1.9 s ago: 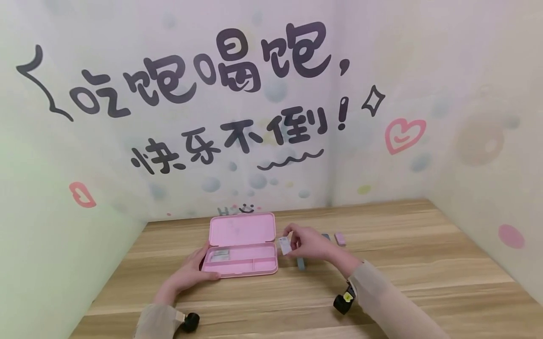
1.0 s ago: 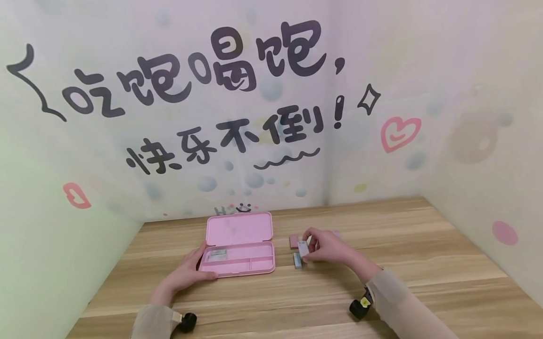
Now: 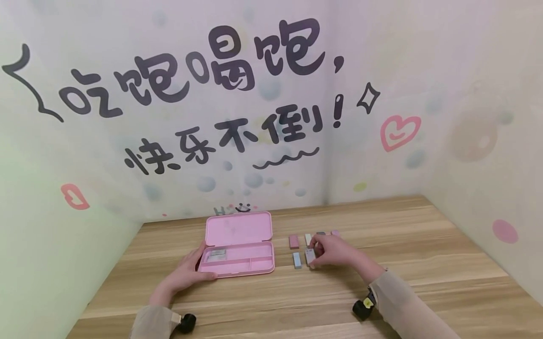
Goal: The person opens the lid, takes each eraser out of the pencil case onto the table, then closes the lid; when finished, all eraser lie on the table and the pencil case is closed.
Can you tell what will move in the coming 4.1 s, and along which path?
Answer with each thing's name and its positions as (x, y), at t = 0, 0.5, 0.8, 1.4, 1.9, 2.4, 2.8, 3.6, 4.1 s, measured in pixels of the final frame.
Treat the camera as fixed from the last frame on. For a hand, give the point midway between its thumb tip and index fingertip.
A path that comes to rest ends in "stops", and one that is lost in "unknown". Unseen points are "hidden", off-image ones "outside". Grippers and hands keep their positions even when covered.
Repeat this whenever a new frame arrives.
right hand: (309, 257) (311, 259) (312, 260) (308, 252) (272, 243) (238, 242) (226, 246) (219, 250) (217, 251)

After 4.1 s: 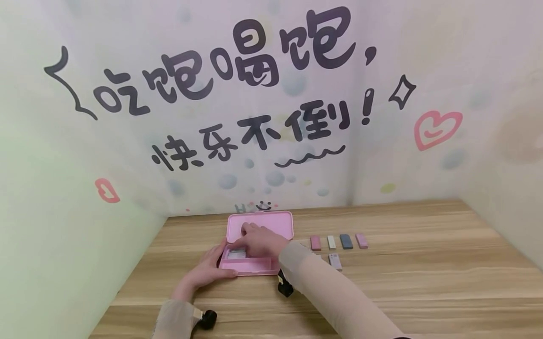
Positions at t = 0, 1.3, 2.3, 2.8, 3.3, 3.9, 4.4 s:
small gray-green eraser: (238, 250) (252, 242) (279, 245) (290, 245) (305, 245) (331, 244) (346, 250)
right hand: (237, 249) (251, 242) (277, 246) (288, 245) (302, 245) (329, 246) (343, 252)

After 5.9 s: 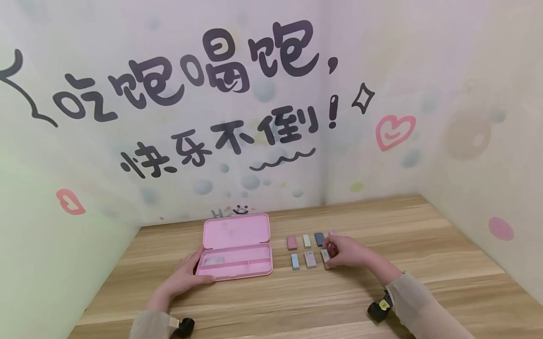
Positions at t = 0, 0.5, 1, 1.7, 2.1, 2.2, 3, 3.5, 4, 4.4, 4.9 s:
right hand: (323, 257) (323, 257) (324, 254) (294, 244) (266, 239) (256, 239) (223, 252) (220, 254) (215, 256) stops

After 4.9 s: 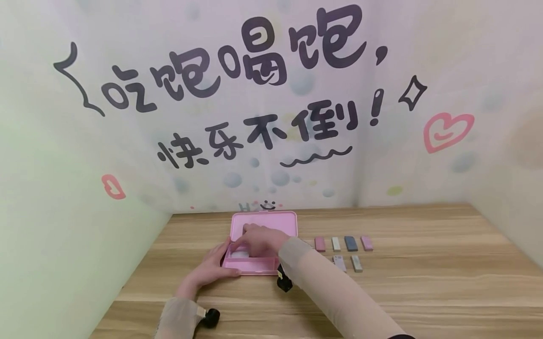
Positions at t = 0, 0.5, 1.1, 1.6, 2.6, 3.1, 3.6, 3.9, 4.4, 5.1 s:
large whitish eraser: (240, 253) (246, 248) (255, 243) (263, 245) (289, 243) (311, 246) (334, 248) (347, 250) (364, 253) (374, 258)
right hand: (240, 251) (245, 247) (255, 243) (264, 245) (289, 243) (311, 246) (333, 249) (346, 251) (363, 253) (373, 260)

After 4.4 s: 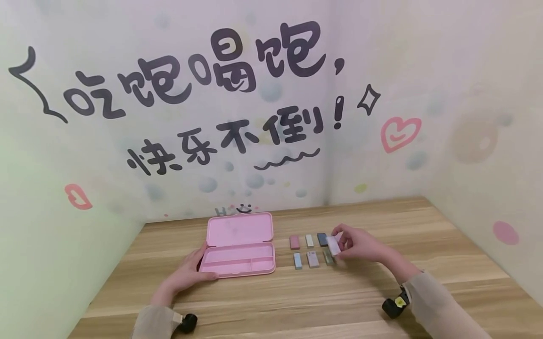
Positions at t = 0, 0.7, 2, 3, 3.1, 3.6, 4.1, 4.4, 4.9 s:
large whitish eraser: (333, 246) (342, 250) (344, 256) stops
right hand: (333, 247) (342, 252) (343, 257) (340, 245) (334, 238) (296, 218) (279, 207) (272, 210) (265, 213)

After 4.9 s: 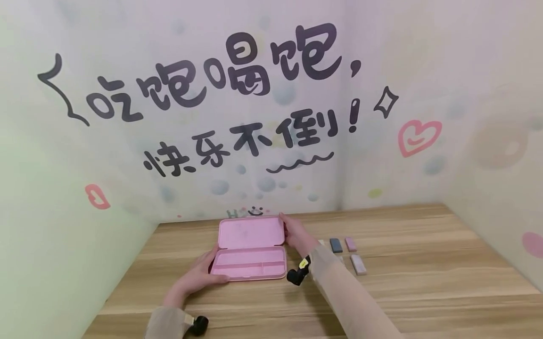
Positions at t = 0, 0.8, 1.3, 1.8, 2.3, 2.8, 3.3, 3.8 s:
pink pencil case: (250, 250) (249, 249) (249, 255) (249, 262) (249, 262) (249, 262) (250, 262) hidden
right hand: (277, 216) (275, 213) (274, 228) (274, 244) (273, 254) (273, 258) (273, 261) unknown

